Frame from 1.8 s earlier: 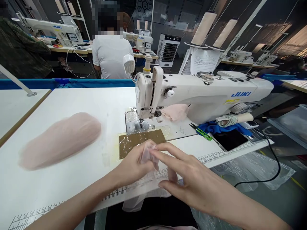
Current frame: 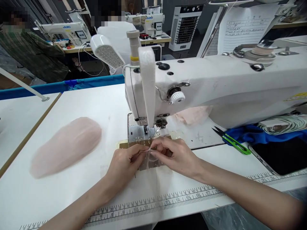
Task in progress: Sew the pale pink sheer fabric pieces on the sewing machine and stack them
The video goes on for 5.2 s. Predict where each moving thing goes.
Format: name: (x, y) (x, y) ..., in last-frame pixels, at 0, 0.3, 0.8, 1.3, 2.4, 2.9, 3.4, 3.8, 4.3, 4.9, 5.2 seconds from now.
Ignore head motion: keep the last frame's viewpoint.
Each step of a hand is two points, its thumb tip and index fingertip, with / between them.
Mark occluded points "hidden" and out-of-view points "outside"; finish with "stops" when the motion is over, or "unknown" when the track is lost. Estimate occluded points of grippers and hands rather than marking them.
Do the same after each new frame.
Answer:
pale pink sheer fabric piece: (153, 176) (153, 176) (152, 178) (151, 186) (152, 183) (152, 170) (152, 164) (152, 161) (153, 161) (153, 161) (154, 155)
left hand: (144, 151)/(148, 152) (145, 151)/(148, 151) (146, 152)/(146, 155) (148, 155)/(153, 153) (145, 157)/(141, 165) (141, 154)/(150, 146) (145, 149)/(151, 142) (147, 147)/(150, 138) (146, 146)/(150, 138) (147, 145)/(149, 136) (145, 156)/(148, 148)
right hand: (152, 151)/(150, 148) (152, 152)/(152, 149) (154, 153)/(149, 152) (157, 160)/(155, 160) (150, 154)/(151, 159) (149, 138)/(150, 143) (154, 140)/(151, 137) (154, 138)/(153, 136) (154, 138)/(152, 135) (155, 137)/(151, 132) (160, 138)/(160, 137)

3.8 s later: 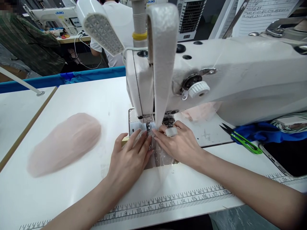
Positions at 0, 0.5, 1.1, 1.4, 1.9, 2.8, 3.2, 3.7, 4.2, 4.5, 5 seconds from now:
pale pink sheer fabric piece: (156, 161) (156, 160) (157, 160) (158, 155) (153, 153) (148, 143) (153, 151) (151, 148) (149, 140) stops
left hand: (150, 146)/(153, 136) (149, 145)/(153, 136) (150, 144)/(152, 134) (148, 156)/(151, 147) (132, 157)/(141, 166) (146, 144)/(138, 155) (146, 161)/(156, 152) (144, 158)/(154, 147) (143, 144)/(152, 134) (145, 143)/(152, 135) (146, 145)/(155, 141)
right hand: (157, 136)/(156, 134) (157, 136)/(155, 132) (158, 135)/(154, 130) (165, 136)/(164, 135) (167, 151)/(162, 152) (159, 141)/(153, 141) (163, 151)/(158, 156) (163, 147)/(157, 152) (160, 135)/(154, 139) (157, 140)/(154, 143) (155, 140)/(153, 141)

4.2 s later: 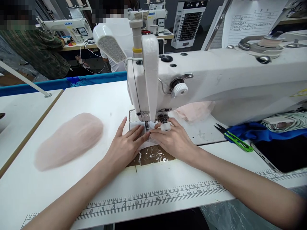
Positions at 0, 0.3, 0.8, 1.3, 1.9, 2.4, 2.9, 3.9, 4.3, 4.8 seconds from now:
pale pink sheer fabric piece: (148, 137) (148, 138) (146, 137) (150, 142) (148, 133) (149, 133) (148, 132) (148, 131) (147, 139) (146, 144)
left hand: (142, 141)/(150, 132) (144, 140)/(150, 133) (144, 142)/(153, 138) (145, 152)/(152, 143) (143, 142)/(151, 133) (142, 144)/(151, 137) (143, 141)/(151, 135) (143, 138)/(150, 132) (141, 141)/(137, 137) (140, 138)/(147, 134)
right hand: (158, 133)/(153, 137) (155, 137)/(152, 140) (153, 137)/(151, 138) (155, 142)/(154, 147) (157, 133)/(152, 136) (157, 136)/(152, 137) (158, 132)/(154, 135) (157, 130)/(156, 134) (161, 132)/(152, 134) (161, 141)/(149, 138)

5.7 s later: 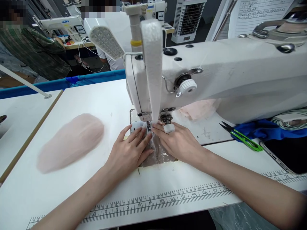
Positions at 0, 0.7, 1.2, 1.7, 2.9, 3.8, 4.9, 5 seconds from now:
pale pink sheer fabric piece: (154, 146) (155, 145) (151, 144) (153, 144) (152, 138) (149, 132) (146, 128) (147, 128)
left hand: (152, 147)/(153, 133) (152, 146)/(151, 131) (145, 152)/(150, 150) (146, 153)/(155, 145) (146, 149)/(154, 140) (148, 147)/(149, 136) (147, 140)/(145, 124) (147, 139)/(144, 123)
right hand: (162, 135)/(157, 134) (162, 135)/(156, 133) (156, 175)/(152, 144) (159, 149)/(155, 150) (158, 144)/(154, 143) (161, 140)/(151, 137) (161, 135)/(152, 131) (162, 134)/(152, 132)

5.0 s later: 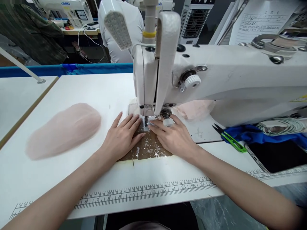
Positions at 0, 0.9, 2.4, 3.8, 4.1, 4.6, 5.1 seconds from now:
pale pink sheer fabric piece: (145, 123) (145, 158) (144, 159) (143, 165) (144, 153) (146, 147) (148, 145)
left hand: (144, 133)/(143, 118) (139, 139)/(135, 142) (148, 142)/(151, 141) (147, 151)/(150, 152) (143, 140)/(143, 134) (146, 150)/(153, 140) (146, 141)/(151, 129)
right hand: (159, 130)/(150, 127) (149, 139)/(151, 134) (149, 143)/(151, 144) (153, 152)/(151, 154) (150, 137)/(149, 141) (151, 131)/(150, 134) (158, 135)/(152, 132)

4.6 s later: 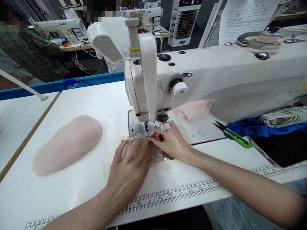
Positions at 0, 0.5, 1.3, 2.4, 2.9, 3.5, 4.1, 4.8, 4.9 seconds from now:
pale pink sheer fabric piece: (148, 153) (150, 151) (151, 149) (143, 149) (139, 139) (143, 143) (142, 142) stops
left hand: (148, 156)/(154, 145) (147, 146)/(151, 135) (151, 146)/(150, 134) (138, 157)/(145, 165) (142, 151)/(147, 139) (146, 146)/(146, 136) (137, 147)/(133, 155) (141, 155)/(153, 146) (140, 155)/(153, 144)
right hand: (151, 136)/(151, 139) (159, 140)/(152, 137) (159, 137)/(154, 135) (163, 149)/(152, 145) (156, 139)/(154, 142) (154, 136)/(151, 138) (157, 135)/(153, 138) (160, 143)/(154, 147) (159, 143)/(155, 146)

